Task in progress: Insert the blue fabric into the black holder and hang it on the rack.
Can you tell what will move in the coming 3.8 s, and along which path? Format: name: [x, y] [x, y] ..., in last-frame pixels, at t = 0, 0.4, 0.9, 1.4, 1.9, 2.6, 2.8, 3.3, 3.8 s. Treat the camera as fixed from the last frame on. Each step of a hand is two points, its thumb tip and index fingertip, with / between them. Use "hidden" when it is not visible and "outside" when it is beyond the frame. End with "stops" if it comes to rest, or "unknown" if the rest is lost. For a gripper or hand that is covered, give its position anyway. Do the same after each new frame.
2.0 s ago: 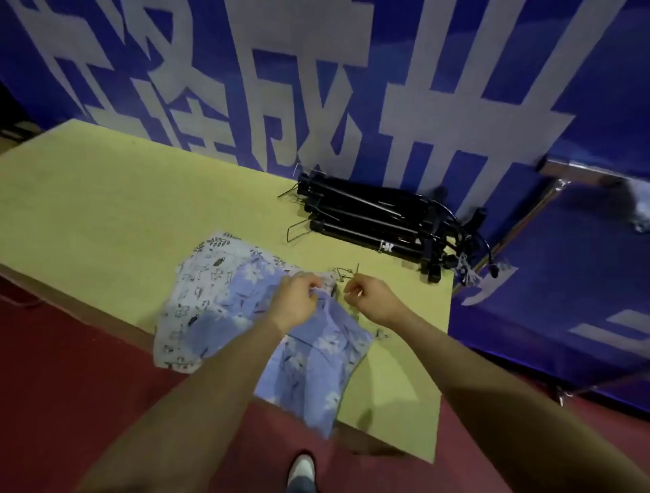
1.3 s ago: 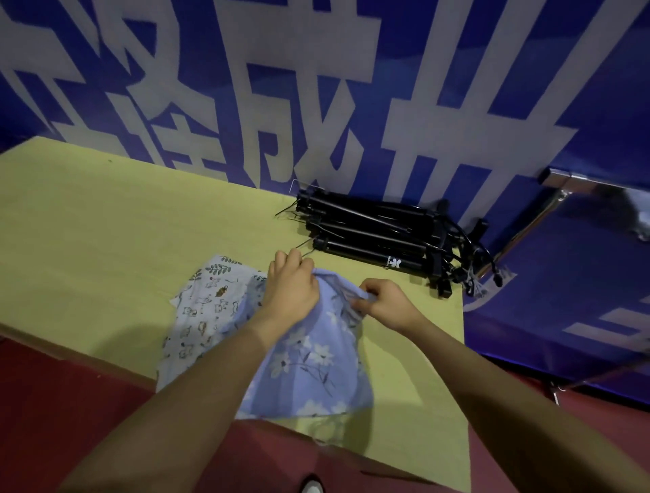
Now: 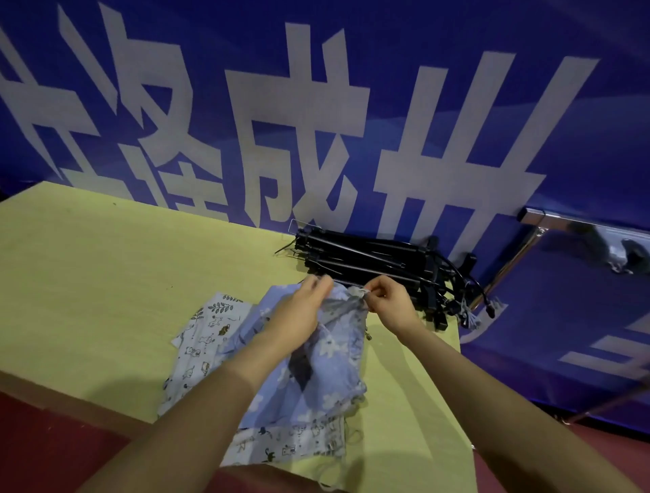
blue floral drawstring bag: [305, 366] [304, 367] [308, 368] [310, 364] [297, 359] [314, 332] [319, 324] [317, 321] [311, 329]
black hand pump: [371, 247] [371, 247] [371, 247] [371, 247] [371, 247] [371, 247] [371, 247] [375, 248] [379, 223]
small metal inflation needle: hidden hidden [367, 332] [376, 313] [330, 303] hidden hidden hidden hidden
left hand: [306, 307]/[324, 298] [311, 314]/[329, 276] [331, 314]/[338, 284] [328, 320]/[342, 278] [313, 305]/[329, 254] [322, 269]/[329, 238] [326, 265]/[333, 241] [333, 267]/[334, 246] [321, 269]/[327, 238]
right hand: [366, 294]/[365, 293] [370, 295]/[367, 293] [364, 337]/[374, 333] [380, 316]/[383, 315] [339, 306]/[340, 305] [372, 257]/[370, 250] [383, 254]/[385, 240] [384, 250]/[381, 237] [388, 229]/[384, 207]

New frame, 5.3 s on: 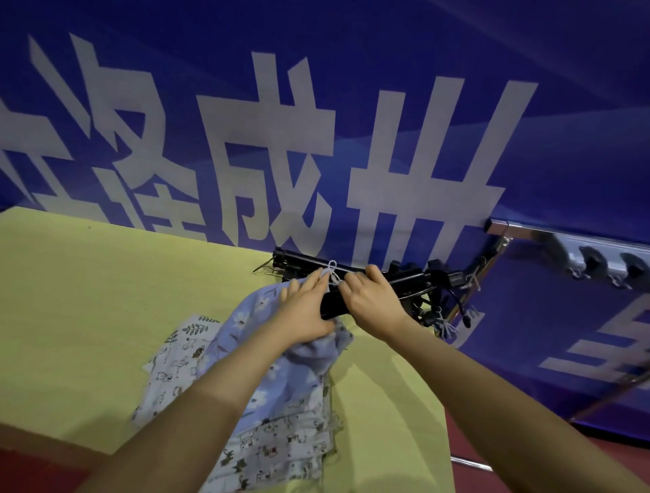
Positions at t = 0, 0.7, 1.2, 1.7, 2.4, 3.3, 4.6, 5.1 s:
blue floral drawstring bag: [284, 371] [272, 360] [274, 365] [281, 368] [290, 365] [312, 321] [287, 328] [283, 330]
black hand pump: [371, 292] [333, 233] [303, 230] [320, 243] [306, 271] [312, 242] [300, 235] [296, 237]
left hand: [334, 318]/[330, 269] [318, 269]/[305, 269] [297, 275]/[288, 264] [306, 286]/[296, 265] [317, 282]/[275, 232] [311, 259]/[305, 233] [357, 256]/[334, 233] [300, 250]/[315, 232]
right hand: [368, 306]/[359, 297] [330, 289]/[339, 264] [318, 271]/[308, 272] [313, 269]/[316, 266] [330, 268]/[329, 278] [360, 195]/[352, 208] [354, 178]/[349, 204] [348, 148]/[349, 173]

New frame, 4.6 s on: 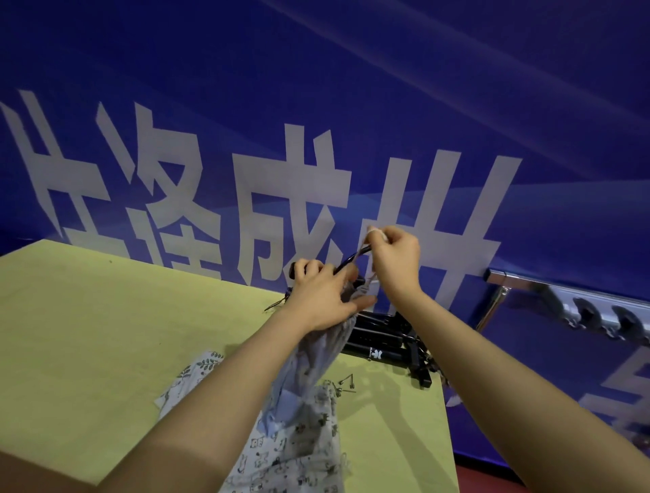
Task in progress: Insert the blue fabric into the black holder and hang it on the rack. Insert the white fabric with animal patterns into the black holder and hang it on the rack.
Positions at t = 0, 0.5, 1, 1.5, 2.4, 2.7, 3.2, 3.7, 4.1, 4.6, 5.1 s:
blue floral drawstring bag: [310, 361] [309, 361] [302, 360] [366, 354] outside [533, 482] [508, 423] [496, 403] stops
black hand pump: [323, 276] [319, 278] [320, 274] [389, 230] [616, 490] [590, 468] [548, 408] [528, 388] stops
left hand: [373, 297]/[351, 275] [321, 290]/[334, 274] [315, 285]/[336, 257] [403, 263]/[407, 234] outside/[644, 445] [630, 412]/[625, 398] [571, 342]/[574, 345] [555, 329]/[561, 333] [549, 338]/[544, 334] [497, 376]/[494, 374] [353, 407]/[357, 407]
right hand: [372, 229]/[368, 251] [369, 205]/[370, 226] [371, 202]/[368, 226] [510, 154]/[520, 193] outside outside [601, 339]/[600, 339] [582, 332]/[580, 331] [586, 344]/[582, 342] [535, 388]/[530, 390] [402, 405]/[393, 405]

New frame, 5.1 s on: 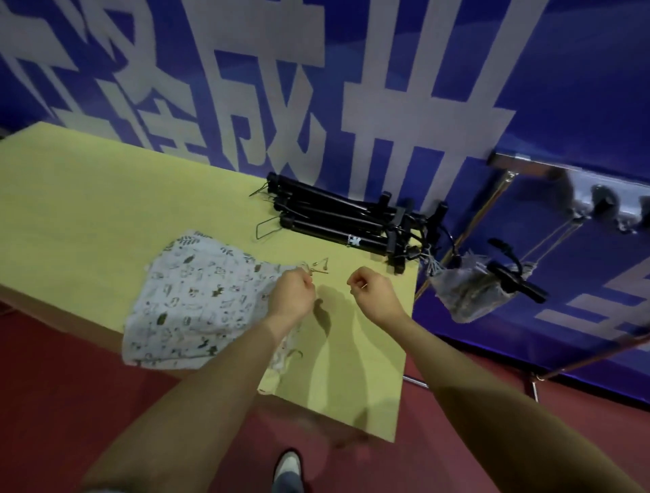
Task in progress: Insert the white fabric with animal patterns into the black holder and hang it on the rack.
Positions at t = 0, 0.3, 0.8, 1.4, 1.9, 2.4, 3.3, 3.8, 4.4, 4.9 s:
white animal-print drawstring bag: [208, 305] [211, 303] [206, 299] [207, 287] [214, 283] [222, 288] [229, 292] [237, 295] [257, 278] [258, 278]
small metal inflation needle: hidden hidden hidden hidden hidden [322, 258] [302, 240] hidden hidden hidden
left hand: [306, 282]/[312, 282] [293, 299]/[283, 290] [278, 264]/[277, 263] [265, 226]/[271, 219] [253, 238]/[269, 218] [271, 241]/[282, 220] [275, 246]/[284, 208] [268, 235]/[277, 200] [288, 205]/[292, 194] [290, 205]/[294, 197]
right hand: [356, 283]/[348, 283] [306, 290]/[294, 281] [292, 267]/[295, 268] [282, 230]/[285, 234] [303, 209]/[304, 214] [328, 254]/[333, 261] [302, 237]/[305, 238] [287, 221]/[290, 218] [339, 209]/[348, 195] [324, 212]/[330, 200]

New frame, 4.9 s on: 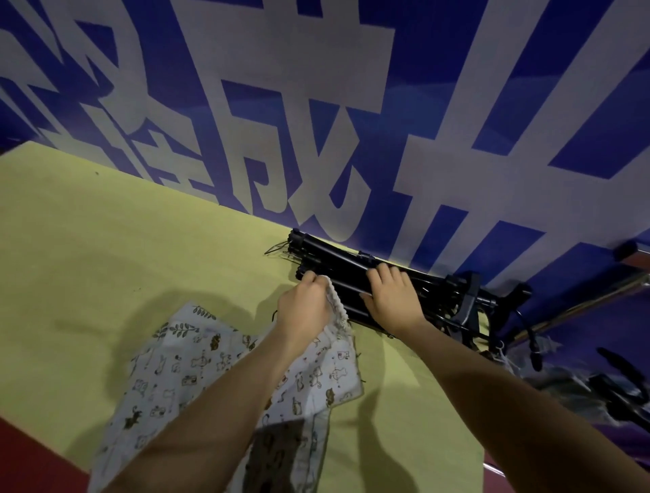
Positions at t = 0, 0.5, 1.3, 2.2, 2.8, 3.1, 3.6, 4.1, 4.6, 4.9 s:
white animal-print drawstring bag: [274, 386] [259, 407] [259, 428] [245, 448] [241, 455] [238, 471] [247, 458] [244, 473] [281, 455] [280, 454]
black hand pump: [381, 290] [382, 297] [401, 300] [469, 367] [438, 372] [414, 351] [388, 298] [368, 262] [354, 272] [372, 296]
left hand: [320, 294]/[325, 278] [308, 308]/[314, 282] [302, 328]/[313, 291] [293, 353]/[297, 293] [286, 355]/[312, 295] [332, 392]/[346, 330] [324, 344]/[307, 311] [315, 356]/[297, 330] [305, 365]/[294, 331] [290, 379]/[303, 325]
right hand: [364, 293]/[372, 275] [375, 307]/[370, 293] [383, 308]/[382, 266] [425, 367]/[437, 330] [406, 382]/[390, 344] [382, 369]/[371, 341] [358, 367]/[358, 343] [322, 383]/[326, 362] [326, 348]/[327, 314] [319, 344]/[334, 339]

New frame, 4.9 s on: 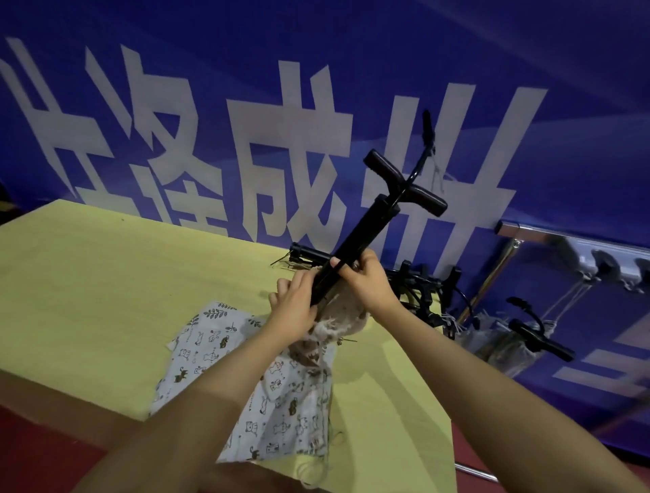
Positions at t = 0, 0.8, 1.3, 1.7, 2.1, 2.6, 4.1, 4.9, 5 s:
white animal-print drawstring bag: [310, 341] [302, 331] [296, 335] [308, 329] [319, 332] [322, 325] [310, 292] [483, 371] [511, 390]
black hand pump: [355, 244] [334, 240] [311, 259] [313, 255] [317, 261] [326, 259] [317, 209] [441, 264] [463, 280]
left hand: [310, 303]/[316, 268] [287, 252]/[299, 232] [280, 262]/[293, 205] [284, 262]/[296, 213] [312, 251]/[301, 216] [334, 244]/[321, 229] [328, 206]/[307, 187] [445, 255]/[416, 246] [491, 281]/[466, 268]
right hand: [331, 256]/[339, 252] [319, 266]/[326, 254] [315, 295]/[313, 278] [347, 272]/[343, 271] [355, 280]/[350, 280] [364, 265]/[365, 271] [350, 169]/[351, 196] [475, 198]/[496, 231] [503, 219]/[516, 249]

